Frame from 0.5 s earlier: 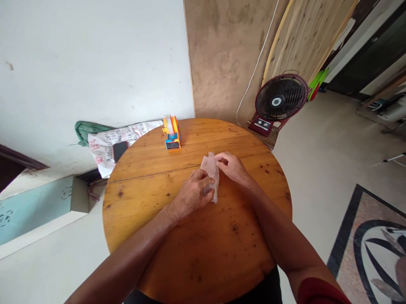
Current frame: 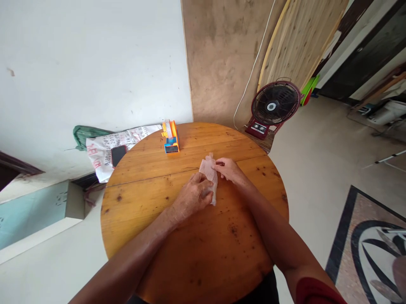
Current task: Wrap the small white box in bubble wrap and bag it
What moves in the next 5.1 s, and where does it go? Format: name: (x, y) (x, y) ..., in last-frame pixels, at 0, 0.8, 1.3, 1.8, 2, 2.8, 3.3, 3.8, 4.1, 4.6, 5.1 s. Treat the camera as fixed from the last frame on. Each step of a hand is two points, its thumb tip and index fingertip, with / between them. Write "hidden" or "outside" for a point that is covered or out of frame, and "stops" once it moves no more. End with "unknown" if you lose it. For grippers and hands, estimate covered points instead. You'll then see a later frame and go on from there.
pinkish bubble wrap sheet: (209, 177) (210, 178) (210, 178) (210, 179) (210, 178) (209, 179) (207, 176) (205, 183) (205, 185) (205, 190) (202, 191)
left hand: (209, 192)/(213, 186) (209, 192)/(213, 188) (209, 192)/(213, 188) (209, 193)/(212, 190) (208, 193)/(212, 189) (209, 192)/(212, 186) (206, 186)/(208, 181) (205, 185)/(196, 173) (206, 185)/(202, 178) (205, 186)/(203, 180) (196, 201)/(203, 186)
right hand: (212, 166)/(212, 166) (214, 162)/(214, 160) (209, 164)/(215, 166) (210, 163)/(213, 166) (210, 163)/(213, 165) (209, 165)/(214, 165) (206, 168)/(213, 169) (208, 177)/(210, 179) (204, 180)/(210, 182) (207, 190)/(207, 191) (210, 201)/(205, 200)

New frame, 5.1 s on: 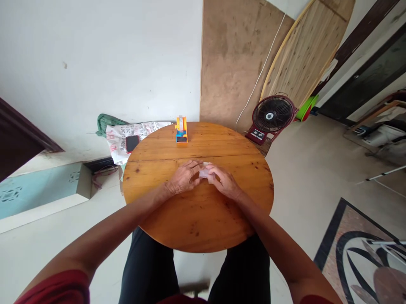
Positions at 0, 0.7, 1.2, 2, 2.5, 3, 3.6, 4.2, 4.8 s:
left hand: (200, 178)/(206, 168) (202, 178)/(212, 163) (205, 169)/(207, 167) (207, 170)/(209, 167) (208, 174)/(210, 171) (208, 175)/(209, 173) (205, 166)/(208, 168) (203, 164)/(206, 161) (200, 162)/(203, 158)
right hand: (211, 177)/(207, 176) (215, 182)/(207, 177) (207, 177)/(204, 164) (206, 169)/(205, 167) (209, 166)/(208, 164) (209, 168)/(206, 171) (212, 172)/(204, 170) (215, 170)/(214, 155) (205, 178)/(204, 166)

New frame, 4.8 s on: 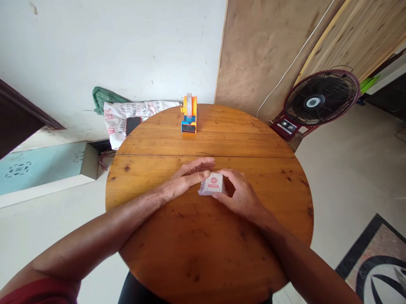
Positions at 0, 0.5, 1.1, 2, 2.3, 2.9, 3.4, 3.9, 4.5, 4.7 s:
left hand: (211, 173)/(215, 162) (214, 178)/(215, 175) (213, 184)/(217, 180) (211, 190)/(217, 183) (209, 184)/(215, 171) (212, 193)/(216, 179) (213, 192)/(218, 176) (213, 194)/(215, 171) (212, 193)/(212, 164) (210, 197)/(215, 165)
right hand: (215, 192)/(216, 174) (215, 193)/(214, 178) (214, 192)/(214, 171) (212, 191)/(213, 174) (213, 191)/(213, 176) (214, 193)/(213, 167) (215, 193)/(213, 167) (215, 196)/(214, 167) (216, 195)/(214, 170) (217, 196)/(216, 166)

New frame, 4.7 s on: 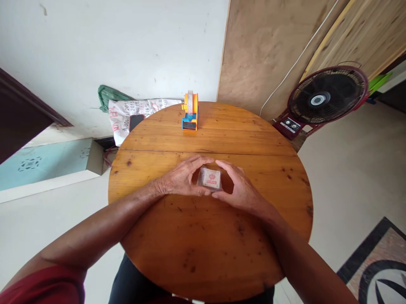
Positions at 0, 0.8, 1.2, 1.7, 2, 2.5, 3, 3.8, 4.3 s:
pinkish bubble wrap sheet: (210, 179) (213, 179) (212, 179) (214, 184) (218, 186) (227, 184) (219, 188) (219, 175) (217, 172)
small white box with red logo: (211, 178) (215, 178) (215, 180) (217, 187) (218, 189) (218, 202) hidden hidden (214, 175)
left hand: (209, 192)/(214, 161) (211, 190)/(213, 158) (212, 192)/(215, 160) (214, 197)/(219, 161) (212, 201)/(220, 160) (213, 208)/(228, 171) (211, 183)/(220, 166) (204, 169)/(209, 156) (206, 165)/(210, 160)
right hand: (215, 192)/(215, 162) (224, 179)/(221, 163) (218, 180)/(217, 172) (228, 174)/(225, 176) (237, 167)/(234, 170) (255, 153)/(253, 157) (256, 154)/(252, 152) (235, 167)/(231, 170) (228, 166)/(224, 157)

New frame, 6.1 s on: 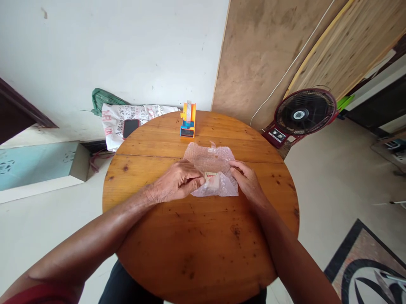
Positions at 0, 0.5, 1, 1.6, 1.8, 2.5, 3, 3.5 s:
pinkish bubble wrap sheet: (211, 169) (211, 173) (209, 185) (206, 185) (206, 185) (205, 183) (206, 185) (204, 183)
left hand: (206, 183)/(200, 189) (212, 214)/(201, 215) (229, 239)/(219, 240) (222, 214)/(219, 216) (225, 217)/(221, 218) (227, 217)/(225, 215) (224, 224)/(226, 220) (249, 212)/(248, 188)

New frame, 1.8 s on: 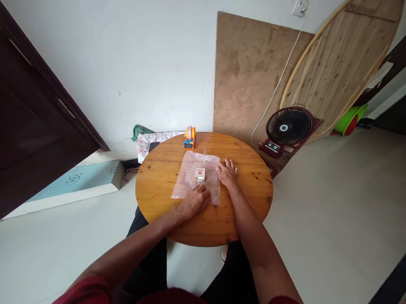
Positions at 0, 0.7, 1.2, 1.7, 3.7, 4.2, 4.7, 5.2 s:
small white box with red logo: (200, 174) (200, 174) (200, 174) (200, 174) (233, 169) (237, 167) stops
left hand: (208, 196)/(207, 199) (209, 197)/(210, 197) (207, 200)/(209, 199) (221, 189)/(221, 174) (220, 191)/(220, 183) (225, 187)/(227, 179) (214, 181)/(218, 180) (199, 173)/(198, 163)
right hand: (218, 168)/(218, 163) (217, 168)/(219, 162) (217, 167)/(219, 162) (217, 168)/(218, 162) (231, 170)/(231, 162) (205, 169)/(202, 167) (215, 169)/(211, 166) (214, 169)/(211, 165)

